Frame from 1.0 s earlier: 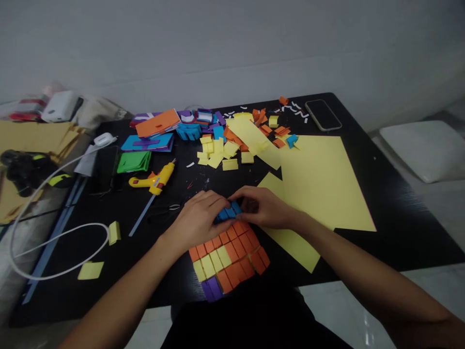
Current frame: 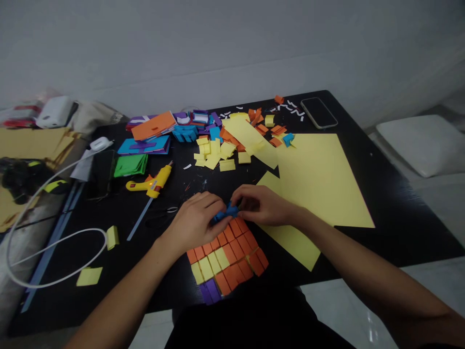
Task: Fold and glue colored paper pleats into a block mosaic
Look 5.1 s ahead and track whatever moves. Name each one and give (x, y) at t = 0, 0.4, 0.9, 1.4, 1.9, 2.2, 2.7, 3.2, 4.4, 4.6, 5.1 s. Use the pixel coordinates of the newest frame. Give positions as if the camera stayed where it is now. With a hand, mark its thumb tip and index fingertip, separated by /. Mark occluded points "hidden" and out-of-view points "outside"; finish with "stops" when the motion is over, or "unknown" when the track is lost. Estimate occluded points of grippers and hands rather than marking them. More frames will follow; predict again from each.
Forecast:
left hand: (231, 217)/(225, 215) (228, 214)/(224, 214) (228, 214)/(223, 212) (225, 213)/(230, 214) (205, 219)/(216, 219) (208, 221)/(218, 223) (225, 226)/(223, 212) (217, 223)/(220, 212) (210, 223)/(216, 224) (206, 222)/(213, 219) (224, 222)/(225, 211)
right hand: (237, 215)/(233, 208) (234, 210)/(234, 207) (234, 213)/(234, 203) (236, 213)/(234, 211) (228, 224)/(219, 225) (228, 224)/(222, 226) (231, 221)/(221, 213) (235, 214)/(222, 213) (231, 219)/(226, 217) (230, 223)/(223, 221) (235, 239)/(225, 232)

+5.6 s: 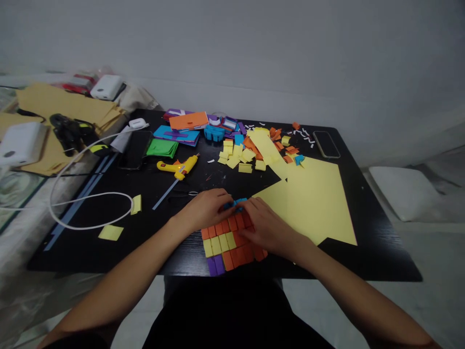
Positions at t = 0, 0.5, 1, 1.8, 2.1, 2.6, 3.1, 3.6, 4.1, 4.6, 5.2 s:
multicolored pleated paper block mosaic: (231, 236) (232, 235) (232, 235) (231, 235) (232, 236) (232, 237) (237, 239) (234, 240) (221, 244) (221, 241) (219, 238)
left hand: (235, 207)/(231, 208) (233, 204)/(235, 203) (232, 197)/(235, 197) (237, 206)/(236, 208) (235, 211)/(235, 217) (223, 219)/(222, 216) (222, 231)/(236, 230) (216, 225)/(222, 231) (206, 224)/(210, 235) (196, 217)/(204, 229) (197, 226)/(199, 227)
right hand: (243, 228)/(236, 213) (242, 228)/(237, 219) (243, 229)/(238, 229) (249, 228)/(239, 222) (244, 228)/(241, 230) (232, 224)/(234, 208) (248, 215)/(241, 197) (260, 208)/(242, 194) (253, 220)/(237, 229) (239, 233)/(235, 230) (239, 228)/(234, 226)

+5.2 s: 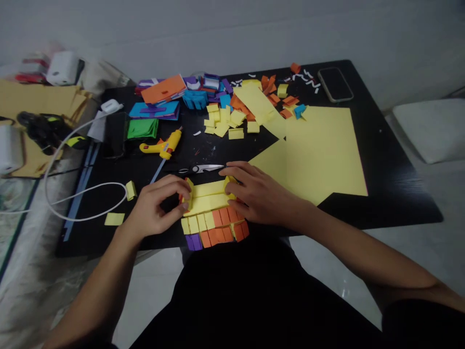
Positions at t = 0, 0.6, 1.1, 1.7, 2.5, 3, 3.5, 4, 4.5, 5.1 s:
left hand: (188, 203)/(189, 203) (186, 202)/(185, 202) (186, 201)/(184, 203) (198, 199)/(200, 195) (196, 185)/(193, 192) (192, 184)/(190, 192) (187, 184)/(185, 192) (185, 184)/(182, 192) (192, 183)/(185, 191) (191, 181)/(184, 189)
right hand: (233, 198)/(228, 197) (236, 195)/(232, 193) (238, 195)/(234, 193) (213, 198)/(208, 194) (215, 198)/(212, 198) (228, 187)/(223, 190) (236, 184)/(231, 188) (237, 181)/(232, 184) (229, 184)/(226, 184) (216, 192)/(213, 196)

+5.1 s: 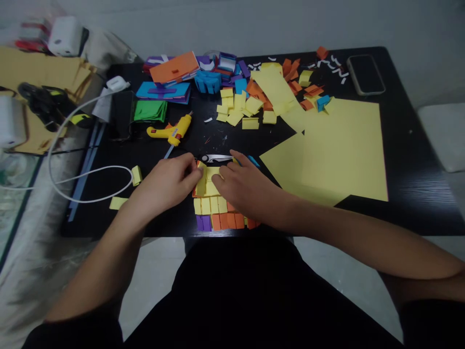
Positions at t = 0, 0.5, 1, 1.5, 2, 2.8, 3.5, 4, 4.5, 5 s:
multicolored pleated paper block mosaic: (222, 197) (220, 203) (218, 202) (224, 195) (223, 195) (226, 192) (223, 198) (219, 195) (223, 187) (228, 189)
left hand: (200, 170)/(192, 177) (199, 174)/(192, 181) (194, 169)/(187, 177) (201, 158)/(195, 168) (197, 158)/(192, 167) (215, 170)/(206, 161) (202, 182)/(208, 159) (201, 168)/(209, 157) (197, 160)/(203, 151) (207, 161)/(210, 153)
right hand: (225, 184)/(222, 187) (234, 191)/(227, 193) (231, 190)/(227, 194) (236, 185)/(235, 194) (237, 186)/(234, 194) (241, 197)/(230, 192) (238, 201)/(230, 200) (239, 204)/(235, 201) (221, 158)/(219, 152) (213, 154)/(209, 155)

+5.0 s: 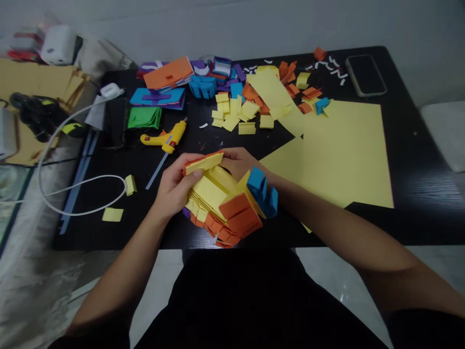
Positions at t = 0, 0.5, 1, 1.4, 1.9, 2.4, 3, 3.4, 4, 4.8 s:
multicolored pleated paper block mosaic: (224, 199) (221, 195) (215, 200) (218, 204) (218, 202) (217, 201) (231, 204) stops
left hand: (201, 170)/(205, 162) (199, 167)/(201, 161) (197, 168)/(200, 165) (200, 176)/(198, 173) (193, 173)/(189, 171) (192, 171)/(189, 171) (202, 171)/(201, 173) (202, 171)/(200, 173) (204, 173)/(200, 176) (207, 176)/(203, 181)
right hand: (208, 162)/(204, 163) (220, 165)/(217, 156) (230, 206)/(230, 196) (245, 217)/(251, 214) (248, 216)/(256, 216) (256, 206)/(260, 211) (216, 184)/(214, 185) (214, 181)/(215, 187) (215, 183)/(214, 189) (215, 185)/(210, 190)

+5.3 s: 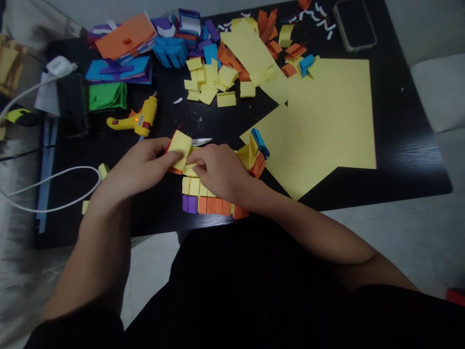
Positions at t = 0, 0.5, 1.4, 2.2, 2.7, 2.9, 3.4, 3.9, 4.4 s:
right hand: (198, 165)/(190, 171) (191, 167)/(191, 174) (196, 174)/(196, 180) (188, 172)/(188, 173) (199, 162)/(196, 166) (203, 143)/(200, 146) (204, 141)/(202, 145) (211, 136)/(204, 137) (184, 174)/(190, 170)

